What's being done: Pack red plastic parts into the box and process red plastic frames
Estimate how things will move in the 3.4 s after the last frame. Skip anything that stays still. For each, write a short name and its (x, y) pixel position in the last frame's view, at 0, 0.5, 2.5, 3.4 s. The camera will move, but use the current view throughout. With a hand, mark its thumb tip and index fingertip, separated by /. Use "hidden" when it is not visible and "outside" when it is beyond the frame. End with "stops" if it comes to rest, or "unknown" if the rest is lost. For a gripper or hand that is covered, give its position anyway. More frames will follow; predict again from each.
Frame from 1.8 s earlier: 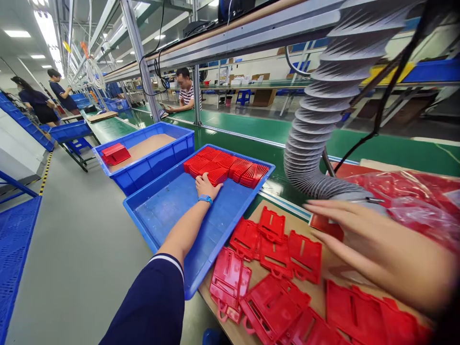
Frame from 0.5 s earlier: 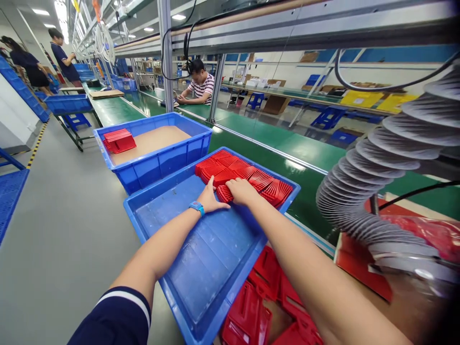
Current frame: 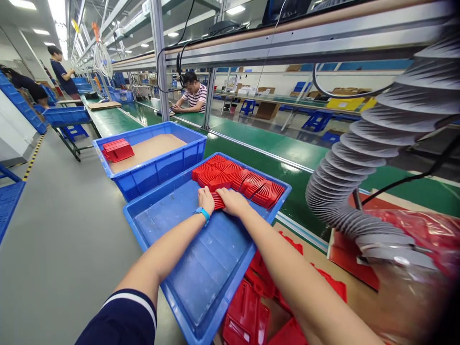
stack of red plastic frames: (217, 199) (217, 199) (228, 190) (223, 190)

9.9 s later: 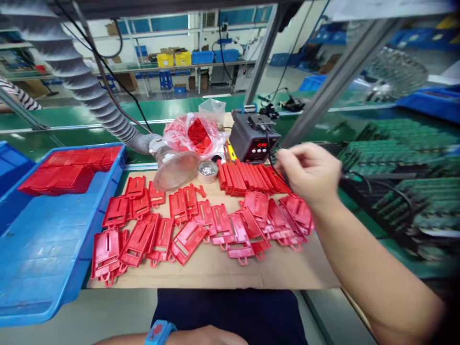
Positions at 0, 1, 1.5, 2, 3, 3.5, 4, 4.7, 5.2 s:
handful of small red clips: hidden hidden hidden (199, 135) (209, 199) stops
right hand: (277, 152)/(276, 161) (192, 145)/(193, 140) (191, 143)/(192, 139) (193, 132)/(195, 129) (215, 150)/(218, 151) unknown

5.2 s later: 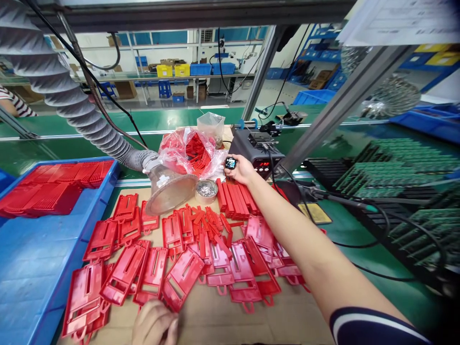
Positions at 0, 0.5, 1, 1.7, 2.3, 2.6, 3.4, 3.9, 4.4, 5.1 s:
small black smartwatch: (231, 164) (226, 167) (218, 175) stops
red slotted plastic frame: (152, 275) (152, 275) (152, 275) (140, 284) outside (148, 303) (162, 298) (182, 318) (195, 331) (198, 329)
narrow red plastic clip: hidden hidden hidden (215, 238) (227, 256) (190, 295) hidden hidden hidden hidden
left hand: (172, 314)/(177, 319) (171, 317)/(177, 321) (151, 334)/(155, 333) (126, 326)/(126, 315) (96, 324)/(118, 297) (118, 290)/(155, 269) (150, 320)/(140, 275) (178, 329)/(173, 291) (190, 342)/(191, 303) (193, 337)/(198, 305)
right hand: (231, 151)/(223, 158) (220, 160)/(220, 163) (209, 167)/(216, 170) (222, 250)/(221, 245) (233, 268)/(230, 255) (195, 312)/(194, 286) (172, 342)/(162, 324) (189, 321)/(184, 306) (199, 333)/(198, 325) (199, 335)/(198, 326)

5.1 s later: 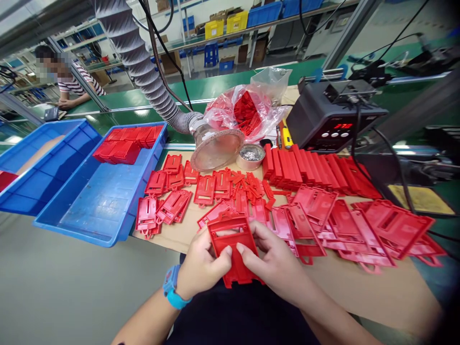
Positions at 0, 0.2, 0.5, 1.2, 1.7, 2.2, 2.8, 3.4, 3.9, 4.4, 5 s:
red slotted plastic frame: (234, 248) (234, 249) (235, 247) (251, 225) (246, 233) (239, 248) (187, 238) (204, 244) (206, 242) (209, 233) (209, 233)
red slotted plastic frame: (215, 214) (215, 214) (215, 214) (215, 214) (215, 214) (215, 214) (221, 218) (273, 215) (292, 223) (305, 237) (224, 244)
left hand: (230, 248)/(237, 230) (228, 249)/(238, 232) (229, 244)/(238, 227) (265, 251)/(251, 229) (253, 252)/(241, 226) (242, 269)/(234, 245) (187, 247)/(185, 229) (190, 247)/(196, 234) (215, 221)/(215, 220) (206, 200)/(208, 198) (230, 242)/(227, 225)
right hand: (236, 245)/(235, 240) (237, 246)/(236, 243) (234, 242)/(235, 236) (251, 223)/(251, 205) (249, 231)/(248, 208) (245, 255)/(243, 224) (231, 229)/(224, 232) (291, 235)/(283, 233) (311, 242)/(310, 244) (317, 257)/(322, 259) (276, 212)/(267, 207)

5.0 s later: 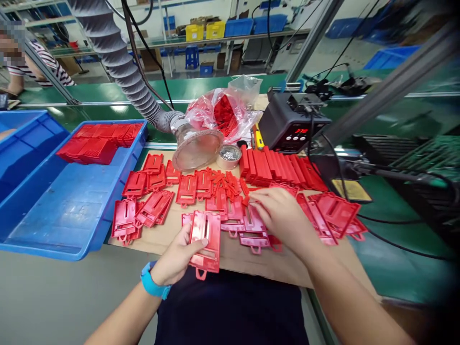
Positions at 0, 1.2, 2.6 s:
red slotted plastic frame: (206, 241) (232, 242) (233, 243)
left hand: (212, 239)/(209, 223) (230, 241)/(226, 214) (232, 237)/(225, 215)
right hand: (251, 207)/(243, 203) (248, 251)/(229, 242) (235, 217)/(230, 213)

